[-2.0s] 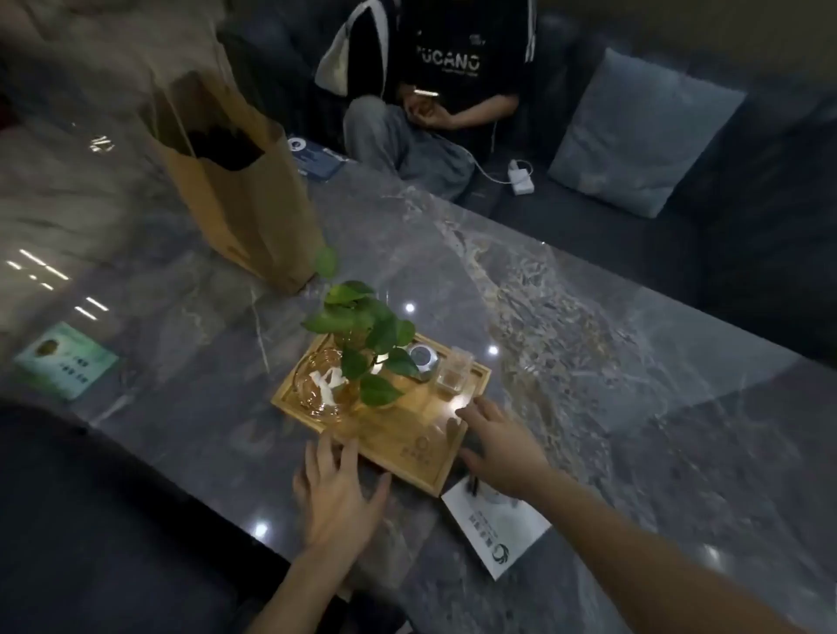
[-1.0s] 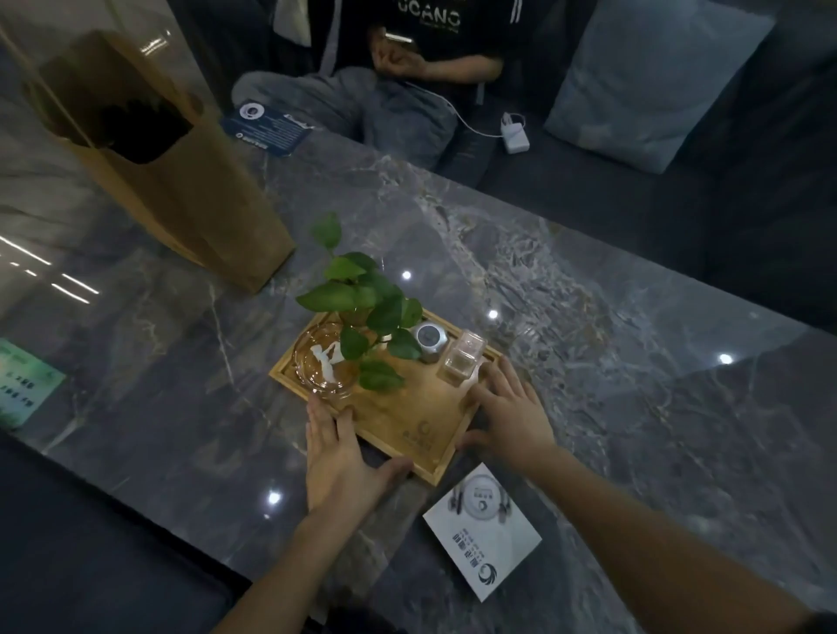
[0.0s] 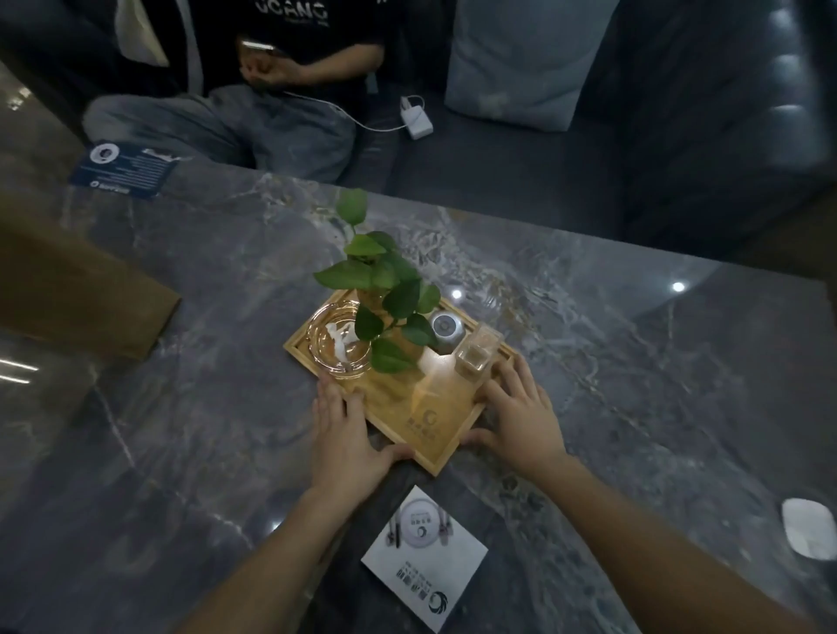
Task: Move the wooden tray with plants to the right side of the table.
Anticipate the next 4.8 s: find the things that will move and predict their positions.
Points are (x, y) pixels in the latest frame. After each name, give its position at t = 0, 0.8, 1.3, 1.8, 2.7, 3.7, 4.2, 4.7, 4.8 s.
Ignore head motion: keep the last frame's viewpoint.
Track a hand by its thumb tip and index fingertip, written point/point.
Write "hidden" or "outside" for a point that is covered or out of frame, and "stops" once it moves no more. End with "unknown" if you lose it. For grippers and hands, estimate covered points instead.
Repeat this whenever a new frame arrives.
wooden tray with plant and small items: (400, 367) (481, 361) (525, 362) (545, 367) (557, 367) (602, 374) (648, 379) (716, 387) (723, 388)
left hand: (417, 443)/(361, 387) (478, 437)/(433, 362) (506, 435)/(475, 352) (520, 435)/(491, 362) (541, 472)/(542, 477) (555, 467)/(553, 465) (604, 472)/(603, 470) (667, 473)/(667, 469) (677, 471)/(673, 467)
right hand: (457, 437)/(477, 396) (521, 444)/(546, 415) (566, 441)/(581, 428) (599, 445)/(600, 433) (621, 437)/(617, 427) (643, 473)/(651, 469) (692, 475)/(696, 474) (761, 482)/(757, 479) (768, 482)/(762, 477)

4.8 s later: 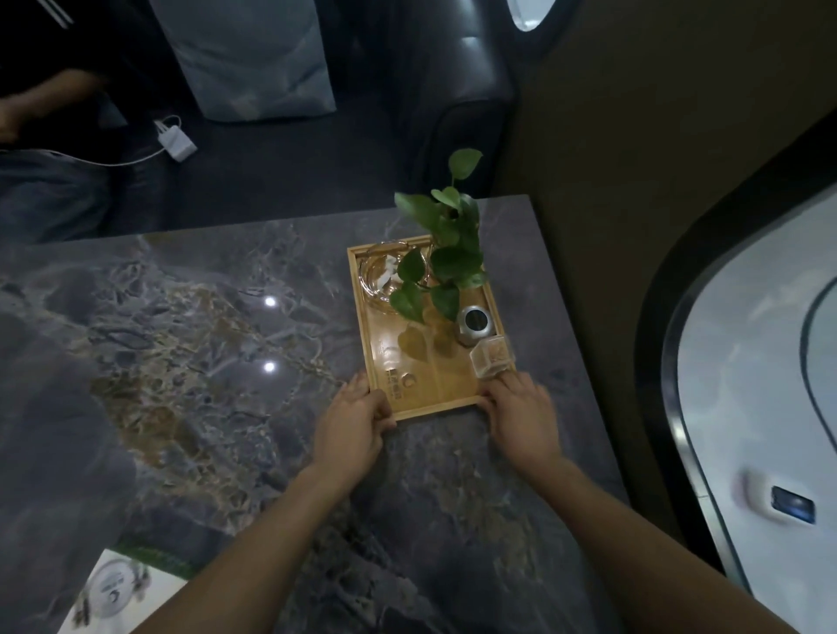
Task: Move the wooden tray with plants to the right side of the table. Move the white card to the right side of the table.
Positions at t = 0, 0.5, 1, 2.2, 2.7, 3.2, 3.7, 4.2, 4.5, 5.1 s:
wooden tray with plant and small items: (429, 325) (466, 317) (494, 315) (515, 317) stops
white printed card box: (119, 605) (119, 605) (119, 605) (119, 605) (119, 605) (119, 605) (131, 617) (133, 619) (144, 607) (198, 578)
left hand: (391, 422)/(386, 420) (431, 412)/(429, 407) (454, 406)/(453, 403) (482, 409)/(476, 400) (411, 503)/(383, 433) (237, 627)/(192, 537) outside/(63, 606) outside/(66, 610) outside/(49, 606) outside/(98, 581)
right hand: (482, 399)/(481, 396) (521, 393)/(519, 391) (561, 397)/(544, 381) (565, 424)/(568, 384) (449, 507)/(478, 427) (295, 619)/(325, 516) outside/(200, 572) outside/(130, 614) (164, 629)/(195, 569) (219, 624)/(230, 580)

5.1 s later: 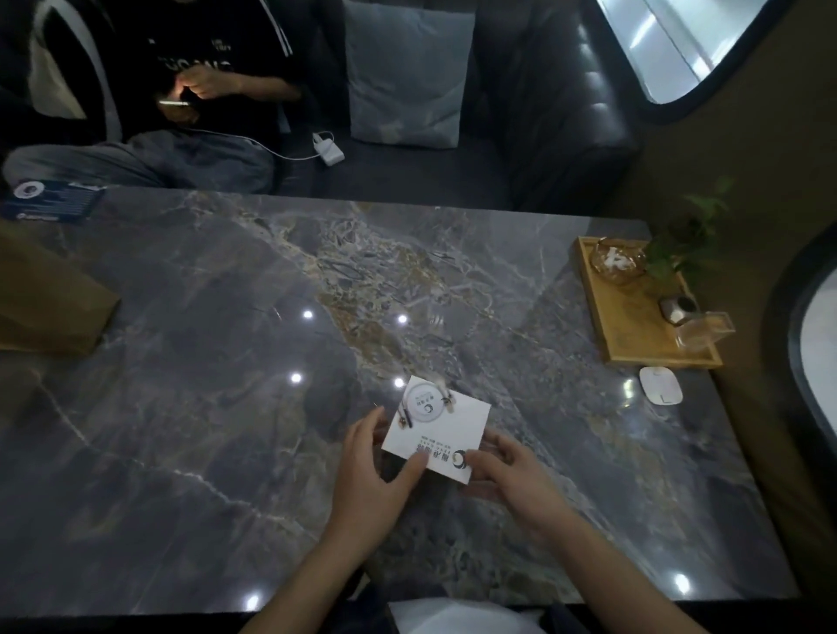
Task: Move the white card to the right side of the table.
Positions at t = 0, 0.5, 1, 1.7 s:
white printed card box: (437, 429) (497, 452) (562, 429) (654, 450)
left hand: (426, 452)/(384, 407) (453, 431)/(453, 417) (570, 464)/(553, 439) (688, 482)/(670, 473)
right hand: (464, 456)/(462, 433) (539, 428)/(519, 427) (626, 401)/(602, 405) (699, 484)/(697, 482)

